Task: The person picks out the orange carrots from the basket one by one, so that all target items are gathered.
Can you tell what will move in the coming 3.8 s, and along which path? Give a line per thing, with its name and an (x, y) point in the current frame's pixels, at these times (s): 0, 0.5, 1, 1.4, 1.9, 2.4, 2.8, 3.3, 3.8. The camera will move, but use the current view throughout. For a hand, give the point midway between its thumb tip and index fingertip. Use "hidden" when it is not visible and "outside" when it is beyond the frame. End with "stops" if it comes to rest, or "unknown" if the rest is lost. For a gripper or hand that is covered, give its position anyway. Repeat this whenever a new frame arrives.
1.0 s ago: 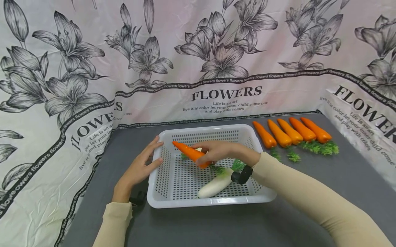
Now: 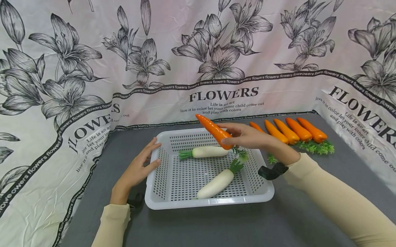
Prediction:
orange carrot with green leaves: (217, 132) (235, 123) (259, 117) (283, 111) (316, 109) (329, 116) (326, 124) (323, 126) hidden
right hand: (221, 133) (240, 125) (264, 118) (286, 114) (318, 113) (335, 121) (334, 127) (333, 127) unknown

